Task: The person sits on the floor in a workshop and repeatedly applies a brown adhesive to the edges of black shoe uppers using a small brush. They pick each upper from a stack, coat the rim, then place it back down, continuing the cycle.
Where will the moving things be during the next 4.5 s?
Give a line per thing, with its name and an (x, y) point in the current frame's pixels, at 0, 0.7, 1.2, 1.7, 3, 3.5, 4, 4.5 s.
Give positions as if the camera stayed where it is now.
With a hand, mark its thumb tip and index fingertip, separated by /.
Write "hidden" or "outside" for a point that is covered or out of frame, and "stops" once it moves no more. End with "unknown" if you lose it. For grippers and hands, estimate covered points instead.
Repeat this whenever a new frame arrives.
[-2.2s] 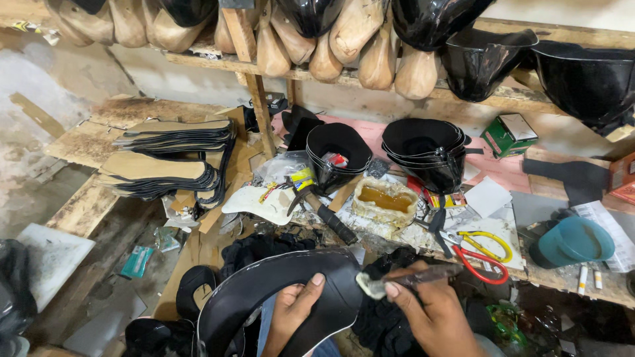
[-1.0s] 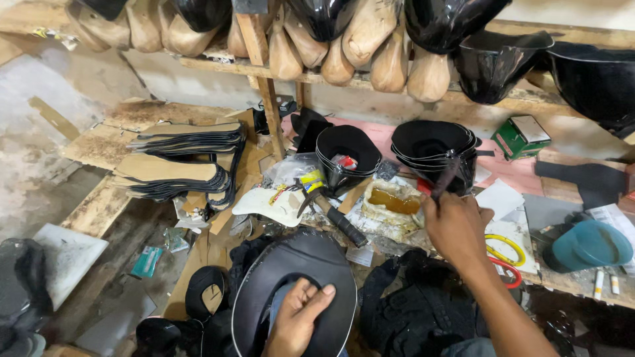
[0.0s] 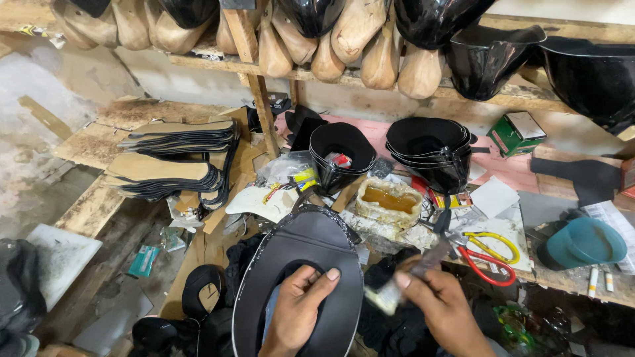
small glue brush: (412, 273) (410, 268) (412, 184) (419, 246) (407, 315) (401, 319) (403, 330) (411, 292)
black shoe upper: (300, 278) (300, 279) (319, 276) (327, 268) (320, 267) (340, 309) (314, 294) (286, 277)
left hand: (335, 274)/(323, 292) (327, 268)/(319, 285) (335, 292)/(325, 270) (343, 285)/(337, 260) (325, 266)/(322, 259) (322, 285)/(321, 269) (311, 270)/(308, 254) (302, 262)/(293, 252)
right hand: (404, 276)/(397, 281) (398, 276)/(390, 278) (403, 198)/(412, 201) (409, 253)/(400, 253) (399, 320)/(387, 309) (388, 328)/(385, 310) (388, 326)/(381, 303) (369, 343)/(413, 266)

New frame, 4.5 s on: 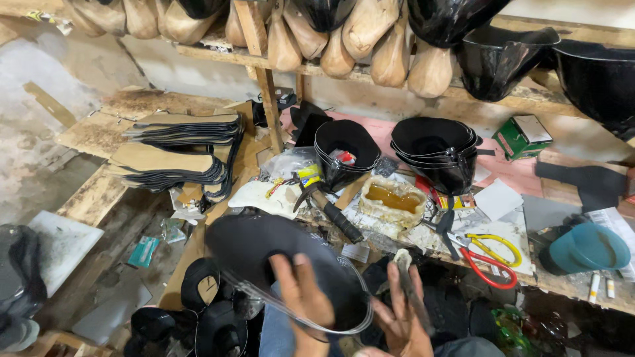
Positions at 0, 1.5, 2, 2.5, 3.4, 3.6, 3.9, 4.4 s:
small glue brush: (412, 293) (431, 287) (402, 316) (412, 327) (399, 323) stops
black shoe upper: (288, 273) (175, 134) stops
black shoe upper: (346, 146) (346, 146) (346, 146) (345, 151) (348, 153) (348, 135) (348, 127) (336, 103)
left hand: (303, 259)/(295, 248) (192, 169)/(154, 169) (355, 170)/(351, 158) (340, 130)/(342, 130) (341, 138)/(333, 145) (331, 123)/(330, 123) (335, 111)/(334, 108) (326, 120)/(323, 118)
right hand: (368, 341)/(415, 267) (435, 292)/(430, 265) (398, 312)/(400, 294) (395, 315)/(400, 299) (397, 315)/(406, 296) (400, 314)/(409, 296) (401, 312)/(411, 293) (414, 309)/(428, 291)

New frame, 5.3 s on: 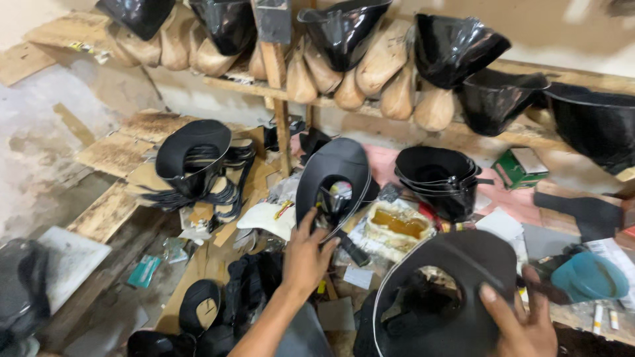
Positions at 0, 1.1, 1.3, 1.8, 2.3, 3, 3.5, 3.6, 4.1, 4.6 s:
small glue brush: (541, 288) (560, 328) (461, 305) (431, 210) (430, 220) (431, 298) (432, 306) (437, 308) (415, 317) (428, 306)
black shoe upper: (446, 296) (452, 318) (409, 323) (278, 319) (248, 323) (363, 303) (355, 306) stops
small stack of black shoe uppers: (333, 186) (364, 161) stops
left hand: (339, 240)/(330, 226) (387, 248)/(390, 231) (370, 348)/(386, 340) (279, 316)/(283, 309) (259, 315)/(257, 299) (362, 311)/(362, 271) (348, 307)/(348, 268) (352, 305)/(348, 269) (347, 307)/(348, 273) (348, 312)/(346, 272)
right hand: (493, 285)/(530, 259) (498, 335)/(525, 304) (426, 324)/(445, 275) (411, 223)/(419, 216) (415, 231)/(420, 221) (410, 304)/(406, 276) (410, 311)/(410, 295) (407, 308)/(407, 292) (402, 324)/(396, 302) (406, 308)/(410, 293)

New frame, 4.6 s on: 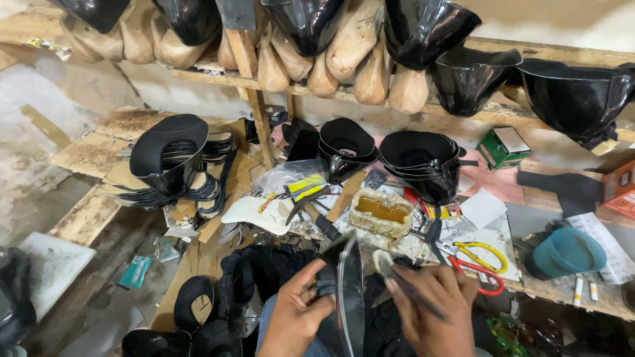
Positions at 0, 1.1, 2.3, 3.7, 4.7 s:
small glue brush: (411, 290) (416, 294) (435, 218) (429, 280) (430, 284)
black shoe upper: (342, 296) (319, 301) (318, 297) (322, 307) (299, 311)
left hand: (334, 300)/(331, 261) (334, 288)/(317, 253) (324, 284)/(303, 264) (348, 302)/(347, 298) (335, 307)/(342, 313)
right hand: (390, 293)/(393, 278) (389, 295)/(391, 279) (415, 233)/(429, 244) (407, 281)/(397, 264) (409, 291)/(396, 279)

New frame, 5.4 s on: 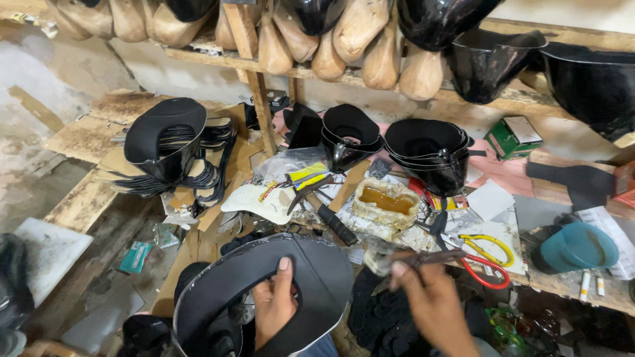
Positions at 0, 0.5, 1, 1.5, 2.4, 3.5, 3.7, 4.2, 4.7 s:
small glue brush: (417, 260) (420, 189) (414, 260) (423, 276) (412, 295) (404, 312) (413, 294) (394, 288) (441, 264)
black shoe upper: (263, 296) (271, 302) (290, 307) (283, 298) (306, 285) (317, 273) (325, 277) (266, 273) (345, 236)
left hand: (291, 266)/(298, 285) (314, 286)/(306, 310) (341, 298)/(349, 303) (304, 271)/(303, 304) (321, 259)/(315, 277) (337, 277)/(319, 258) (345, 292)/(329, 257) (300, 260)/(279, 249) (365, 305)/(354, 279)
right hand: (398, 268)/(392, 262) (404, 202)/(415, 204) (397, 268)/(386, 257) (407, 289)/(395, 285) (393, 297)/(389, 283) (395, 323)/(390, 312) (399, 309)/(390, 303) (380, 314)/(390, 275) (394, 288)/(444, 243)

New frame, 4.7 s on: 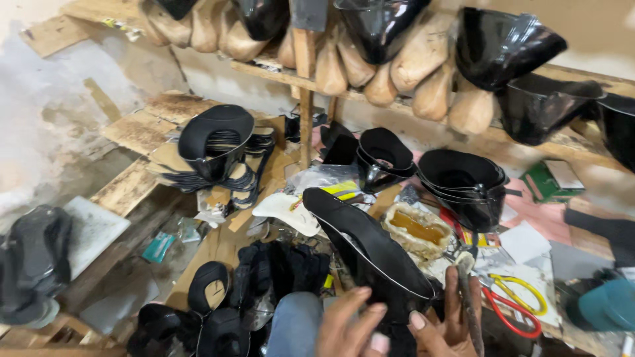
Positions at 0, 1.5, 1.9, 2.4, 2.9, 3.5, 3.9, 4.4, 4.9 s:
small glue brush: (468, 302) (438, 320) (428, 313) (421, 311) (422, 318) (426, 325) (420, 320) (420, 325) (434, 335)
black shoe upper: (372, 258) (353, 215) (190, 189) (200, 316) (178, 329) (170, 340) outside outside outside
left hand: (388, 332)/(379, 303) (262, 222)/(243, 184) (163, 243)/(139, 245) (177, 286)/(167, 280) (169, 349)/(172, 348) (129, 340)/(113, 342) outside outside outside
right hand: (416, 319)/(473, 281) (426, 318)/(438, 288) (421, 313)/(429, 285) (425, 323)/(420, 293) (421, 329)/(419, 301) (425, 339)/(429, 311) (417, 332)/(419, 307) (418, 334)/(417, 313) (430, 351)/(433, 317)

